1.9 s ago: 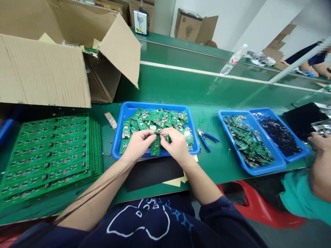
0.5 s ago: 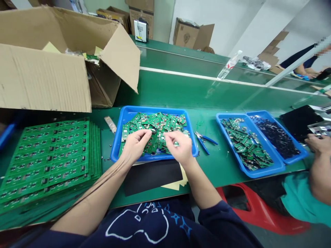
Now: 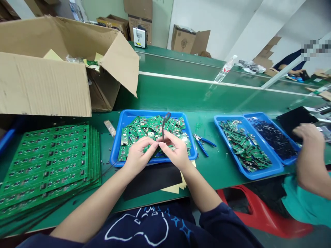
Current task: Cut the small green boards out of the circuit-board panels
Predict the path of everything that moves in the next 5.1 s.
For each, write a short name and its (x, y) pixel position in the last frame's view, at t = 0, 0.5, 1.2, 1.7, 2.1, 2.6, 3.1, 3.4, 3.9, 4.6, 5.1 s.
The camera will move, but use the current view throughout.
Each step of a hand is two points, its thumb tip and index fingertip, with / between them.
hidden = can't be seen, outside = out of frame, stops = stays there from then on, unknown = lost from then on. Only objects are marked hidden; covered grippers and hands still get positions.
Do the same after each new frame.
small green circuit board: (157, 146) (163, 159) (161, 154) (163, 145) (154, 143) (154, 144) (155, 145) (156, 144) (159, 146) (159, 144) (155, 143)
thin black adhesive strip: (164, 127) (163, 139) (165, 143) (165, 143) (158, 139) (164, 149) (162, 152) (159, 141) (161, 143) (163, 138) (163, 136)
left hand: (157, 143)/(157, 149) (161, 150)/(162, 150) (164, 155)/(164, 145) (162, 151)/(163, 144) (155, 142)/(155, 135) (152, 146)/(160, 144) (154, 143)/(155, 137) (157, 145)/(157, 138) (159, 147)/(160, 140) (159, 149)/(161, 142) (156, 147)/(159, 140)
right hand: (161, 145)/(158, 133) (166, 142)/(164, 143) (166, 140)/(166, 142) (168, 139)/(168, 144) (168, 157)/(163, 156) (176, 137)/(172, 131) (161, 144)/(160, 143) (161, 144)/(161, 144) (164, 143)/(164, 144) (168, 140)/(164, 135) (167, 144)/(167, 130)

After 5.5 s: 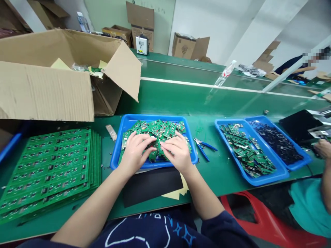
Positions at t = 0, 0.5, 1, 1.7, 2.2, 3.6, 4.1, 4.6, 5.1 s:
small green circuit board: (154, 149) (154, 150) (155, 148) (155, 148) (156, 149) (257, 145) hidden hidden hidden
thin black adhesive strip: (159, 145) (159, 148) (163, 154) (159, 147) (159, 144) (264, 142) (201, 147) (185, 148) (166, 140)
black sheet: (153, 186) (153, 186) (154, 191) (154, 191) (154, 191) (156, 185) (155, 180) stops
left hand: (154, 148)/(156, 140) (153, 148)/(156, 143) (153, 146)/(155, 142) (154, 149)/(157, 142) (152, 146)/(157, 143) (167, 209)/(172, 192) (164, 187)/(165, 180) (169, 160)/(169, 158) (153, 147)/(155, 146)
right hand: (163, 147)/(158, 148) (166, 146)/(160, 144) (160, 147)/(161, 147) (159, 149)/(159, 146) (162, 147)/(158, 145) (252, 143)/(266, 137) (201, 150)/(199, 134) (177, 155)/(179, 133) (165, 146)/(162, 131)

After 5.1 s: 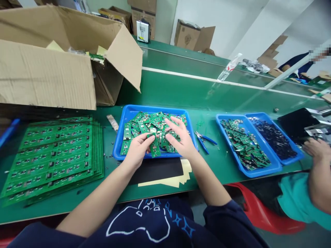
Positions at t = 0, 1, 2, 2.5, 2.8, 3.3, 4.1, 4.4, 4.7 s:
small green circuit board: (154, 145) (148, 163) (151, 153) (155, 152) (156, 154) (155, 154) (154, 152) stops
thin black adhesive strip: (169, 131) (165, 158) (165, 136) (170, 139) (162, 143) (161, 143) (160, 139) (159, 140) (162, 135)
left hand: (156, 137)/(157, 137) (163, 148)/(159, 150) (158, 138)/(156, 140) (158, 142)/(160, 140) (160, 145)/(162, 141) (159, 145)/(162, 141) (157, 141)/(160, 139) (156, 139)/(159, 141) (156, 140)/(157, 142)
right hand: (168, 137)/(165, 122) (168, 150)/(156, 137) (163, 142)/(168, 139) (166, 140)/(167, 143) (162, 145)/(165, 150) (162, 145)/(165, 149) (163, 142)/(163, 138) (163, 141)/(162, 143) (166, 136)/(162, 130)

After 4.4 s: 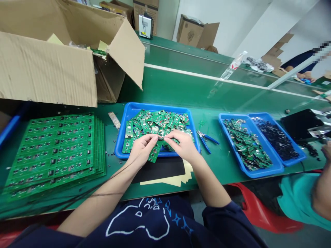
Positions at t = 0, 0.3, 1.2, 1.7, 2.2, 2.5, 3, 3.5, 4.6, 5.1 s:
small green circuit board: (155, 152) (155, 151) (157, 141) (160, 138) (152, 135) (158, 130) (158, 133) (162, 135) stops
thin black adhesive strip: (162, 138) (165, 133) (166, 130) (166, 133) (165, 130) (164, 128) (161, 131) (164, 132) (168, 134) (168, 129)
left hand: (158, 138)/(161, 139) (158, 139)/(160, 140) (164, 147)/(161, 137) (162, 143)/(160, 136) (156, 137)/(155, 128) (157, 130)/(160, 122) (161, 138)/(160, 129) (163, 137)/(164, 131) (163, 140)/(166, 132) (163, 139)/(165, 130)
right hand: (166, 140)/(164, 142) (169, 134)/(165, 129) (164, 137)/(166, 138) (164, 140)/(165, 142) (182, 121)/(177, 122) (165, 133)/(162, 125) (162, 136)/(162, 133) (165, 133)/(165, 135) (170, 133)/(171, 135) (170, 135)/(170, 137)

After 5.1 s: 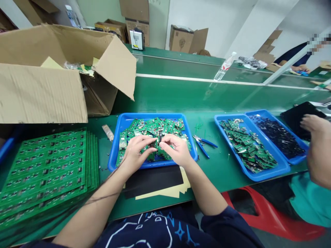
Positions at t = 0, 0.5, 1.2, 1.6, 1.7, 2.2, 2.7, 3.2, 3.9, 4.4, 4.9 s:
small green circuit board: (157, 146) (154, 148) (151, 148) (151, 149) (152, 148) (149, 149) (150, 152) (160, 149) (242, 132) hidden hidden
thin black adhesive strip: (160, 139) (159, 151) (162, 154) (162, 155) (161, 153) (158, 139) (161, 130) (172, 125) (250, 128) (195, 140) (173, 134)
left hand: (156, 149)/(157, 140) (150, 147)/(157, 142) (150, 145)/(153, 138) (152, 147)/(155, 139) (152, 148)/(156, 140) (147, 142)/(148, 151) (150, 144)/(152, 150) (156, 146)/(158, 142) (158, 149)/(160, 145) (159, 151)/(162, 147) (163, 159)/(164, 150)
right hand: (161, 145)/(162, 148) (163, 141)/(159, 142) (155, 145)/(157, 144) (156, 146)/(157, 146) (156, 147)/(158, 146) (155, 147)/(154, 139) (155, 146)/(153, 140) (168, 141)/(165, 139) (235, 134)/(239, 129) (185, 150)/(190, 148) (173, 150)/(173, 148)

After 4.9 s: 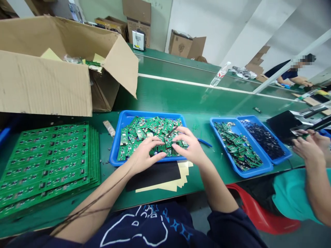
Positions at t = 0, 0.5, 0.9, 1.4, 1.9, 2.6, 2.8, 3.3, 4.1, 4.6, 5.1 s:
small green circuit board: hidden (150, 145) (148, 143) (149, 144) (147, 142) (148, 146) (151, 149) (152, 153) stops
thin black adhesive strip: (174, 131) (162, 130) (159, 140) (159, 138) (158, 139) (164, 139) (159, 141) (162, 145) stops
left hand: (165, 154)/(165, 145) (157, 144)/(156, 152) (153, 137)/(153, 145) (158, 142)/(157, 148) (154, 138)/(153, 145) (149, 136)/(156, 144) (152, 140)/(156, 147) (153, 146)/(154, 151) stops
right hand: (174, 145)/(173, 144) (169, 137)/(167, 130) (167, 139)/(164, 133) (164, 141)/(158, 134) (160, 140)/(157, 138) (167, 136)/(166, 138) (160, 145)/(159, 148) stops

